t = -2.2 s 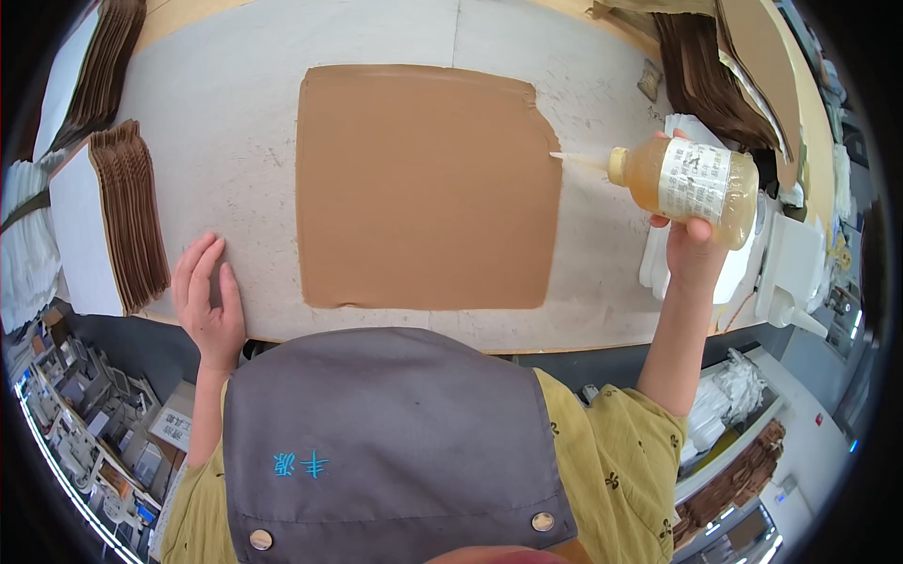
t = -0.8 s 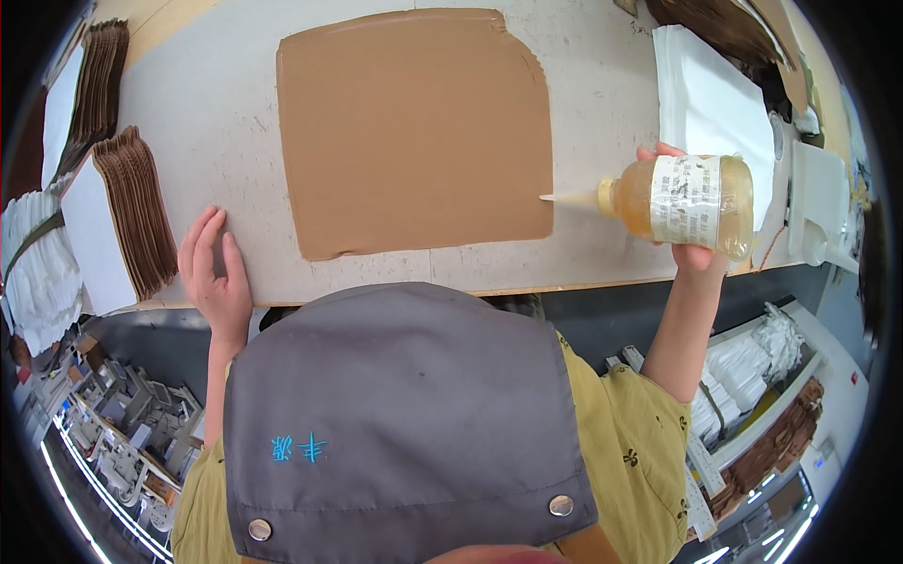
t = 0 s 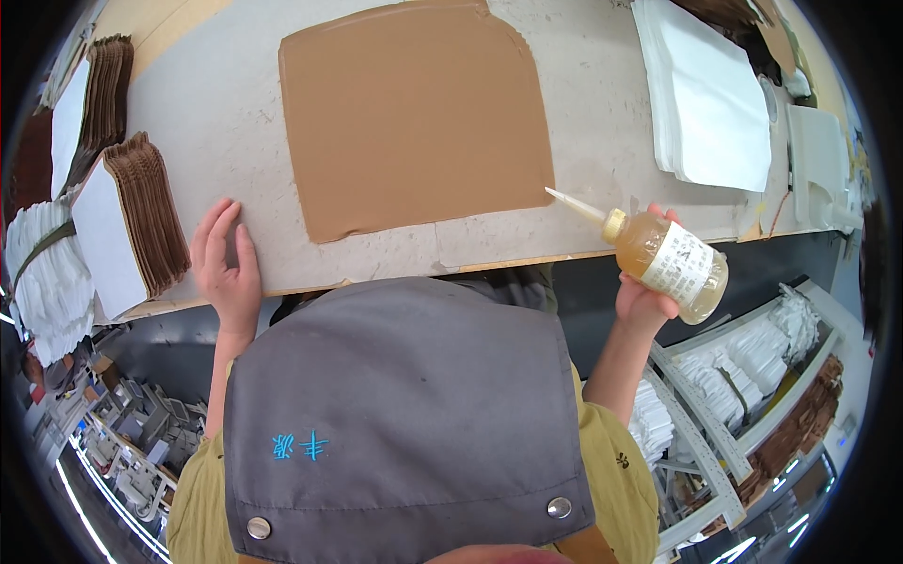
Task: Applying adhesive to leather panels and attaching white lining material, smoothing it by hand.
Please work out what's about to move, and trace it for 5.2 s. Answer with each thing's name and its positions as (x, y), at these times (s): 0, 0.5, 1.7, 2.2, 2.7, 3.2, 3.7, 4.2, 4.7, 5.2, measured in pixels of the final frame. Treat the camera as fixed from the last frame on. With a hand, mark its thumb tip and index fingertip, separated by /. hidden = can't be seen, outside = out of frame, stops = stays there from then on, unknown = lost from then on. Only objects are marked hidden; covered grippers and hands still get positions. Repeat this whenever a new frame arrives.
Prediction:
amber glue squeeze bottle: (663, 259) (635, 282) (464, 286) (415, 316) (478, 328) (653, 290) (595, 271) (727, 248) (774, 216) (781, 209)
left hand: (238, 229)/(236, 205) (244, 227)/(242, 209) (265, 237)/(266, 221) (300, 249)/(314, 229) (295, 250)/(315, 226) (288, 242)/(293, 215) (288, 237)/(292, 212) (283, 241)/(275, 211) (278, 241)/(270, 208) (284, 238)/(283, 203)
right hand: (671, 316)/(669, 210) (624, 334)/(651, 230) (461, 376)/(472, 222) (400, 368)/(410, 241) (430, 372)/(490, 254) (649, 343)/(668, 246) (595, 324)/(610, 221) (757, 304)/(720, 200) (782, 173)/(806, 173) (782, 191)/(798, 175)

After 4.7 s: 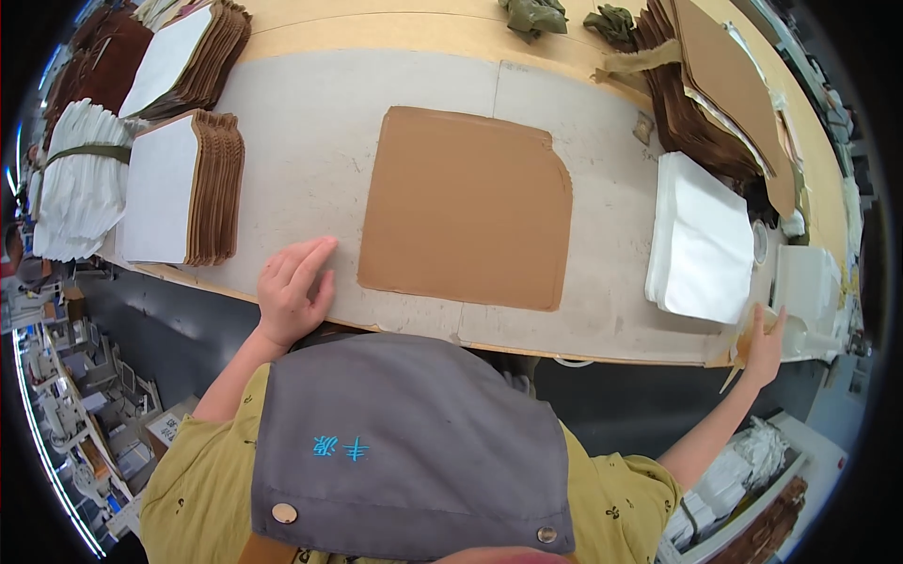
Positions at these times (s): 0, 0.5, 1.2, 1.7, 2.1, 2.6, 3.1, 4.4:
amber glue squeeze bottle: (746, 345) (749, 337) (754, 323) stops
white lining sheet: (705, 240) (705, 240) (706, 245) (711, 246) (710, 242) (715, 243) (692, 222) (711, 246)
left hand: (323, 271)/(331, 241) (328, 271)/(343, 241) (335, 248)/(352, 218) (643, 276)/(686, 278) (693, 289)/(717, 267) (699, 217)/(699, 217) (682, 193)/(670, 160) (679, 182)/(691, 246)
right hand: (759, 307)/(784, 305) (753, 321)/(772, 307) (684, 311)/(690, 299) (704, 297)/(708, 293) (706, 290)/(710, 287) (748, 296)/(755, 280) (739, 229)/(748, 218) (700, 289)/(712, 280)

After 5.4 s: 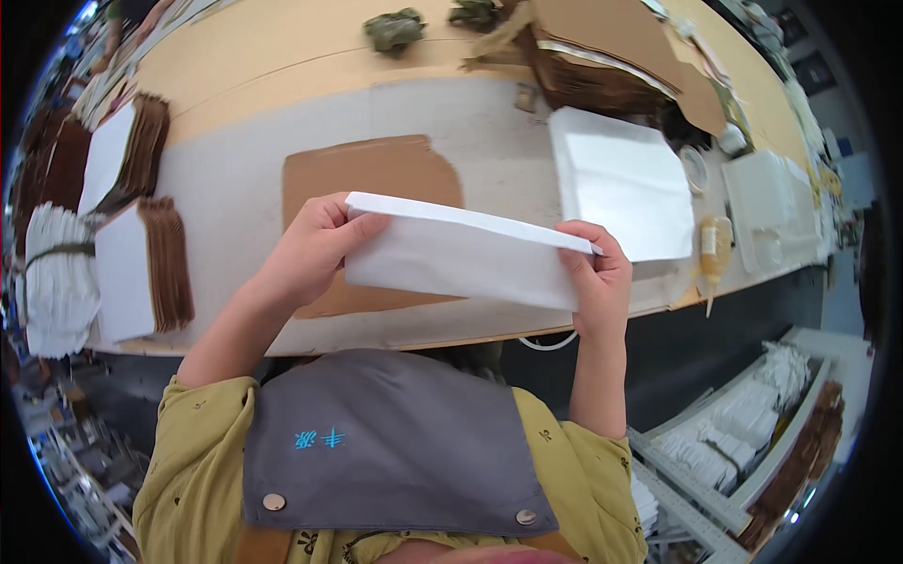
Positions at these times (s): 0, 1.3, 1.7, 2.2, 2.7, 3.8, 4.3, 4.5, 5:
white lining sheet: (466, 254) (353, 195) (354, 196) (359, 200) stops
left hand: (381, 219)/(395, 212) (296, 201)/(301, 189) (299, 202)/(303, 187) (302, 209)/(305, 195) (297, 206)/(299, 189) (292, 198)/(294, 184) (393, 234)/(396, 165) (389, 239)/(396, 169) (396, 191)/(392, 180)
right hand: (558, 246)/(558, 229) (453, 177)/(445, 162) (453, 177)/(444, 164) (444, 175)/(439, 163) (444, 177)/(439, 166) (439, 182)/(440, 167) (439, 190)/(437, 170) (436, 189)/(434, 167) (427, 216)/(429, 170)

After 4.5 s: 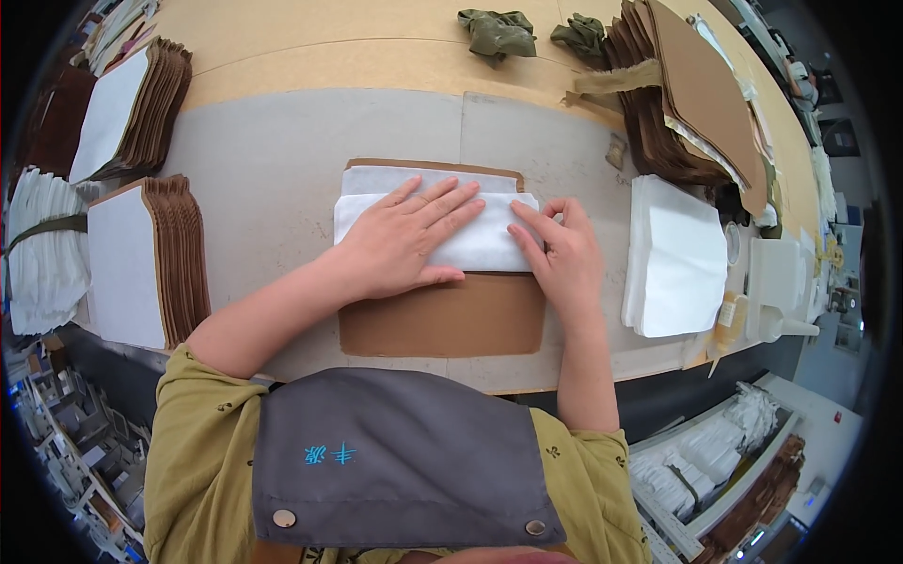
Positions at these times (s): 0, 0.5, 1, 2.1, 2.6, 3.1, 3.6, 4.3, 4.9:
white lining sheet: (437, 228) (439, 233) (446, 239) (431, 259) (431, 258) (435, 255) stops
left hand: (458, 276)/(478, 200) (476, 227)/(473, 213) (421, 272)/(434, 226) (343, 329)/(353, 324) (339, 337)/(349, 336) (335, 336)/(344, 333) (327, 342)/(336, 331) (434, 374)/(465, 323) (465, 388)/(506, 343)
right hand: (516, 231)/(518, 206) (509, 265)/(525, 220) (526, 292)/(519, 275) (541, 339)/(522, 321) (535, 337)/(525, 326) (526, 342)/(517, 333) (520, 353)/(520, 335) (515, 360)/(513, 338) (525, 367)/(527, 344)

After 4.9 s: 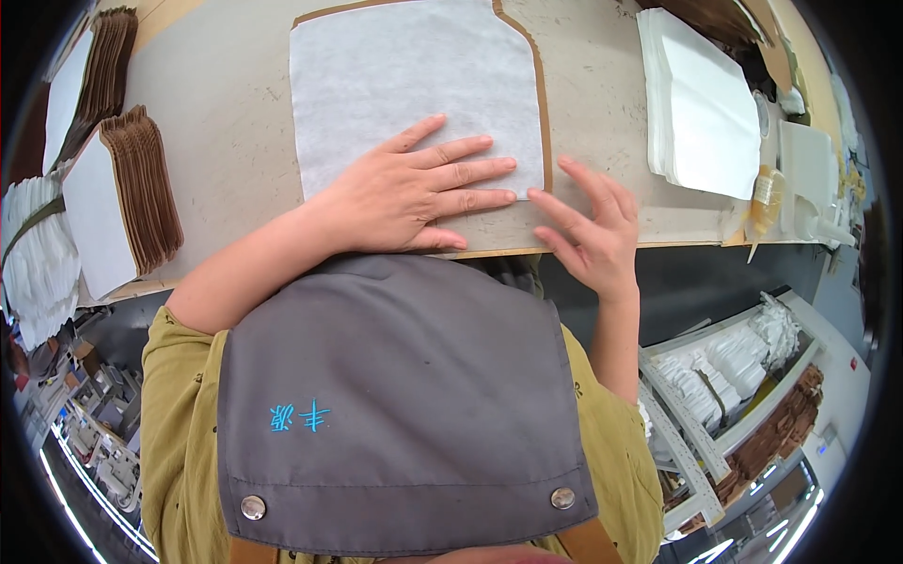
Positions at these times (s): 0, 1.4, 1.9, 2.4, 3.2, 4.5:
left hand: (467, 254)/(511, 194) (338, 73)/(359, 9) (314, 206)/(310, 153) (330, 206)/(330, 143) (322, 155)/(317, 81) (324, 81)/(312, 26)
right hand: (540, 226)/(538, 194) (585, 213)/(631, 142) (362, 149)/(361, 41) (322, 136)/(302, 60) (331, 113)/(337, 32) (442, 82)/(501, 13)

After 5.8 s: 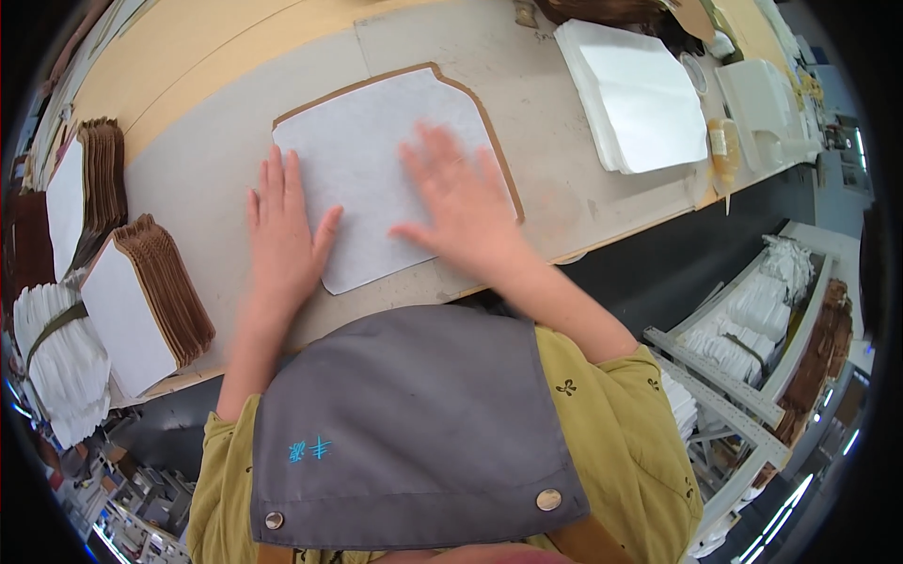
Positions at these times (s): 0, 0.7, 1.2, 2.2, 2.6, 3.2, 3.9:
brown leather panel: (394, 173) (394, 173) (397, 173) (393, 170) (328, 177) (256, 219) (307, 216)
white lining sheet: (391, 176) (391, 176) (394, 177) (391, 174) (324, 181) (253, 225) (303, 224)
right hand: (397, 225)/(410, 143) (450, 264)/(499, 180) (533, 197)/(577, 145) (502, 129)/(521, 78) (486, 74)/(477, 45) (368, 99)/(357, 63) (492, 93)/(499, 46)

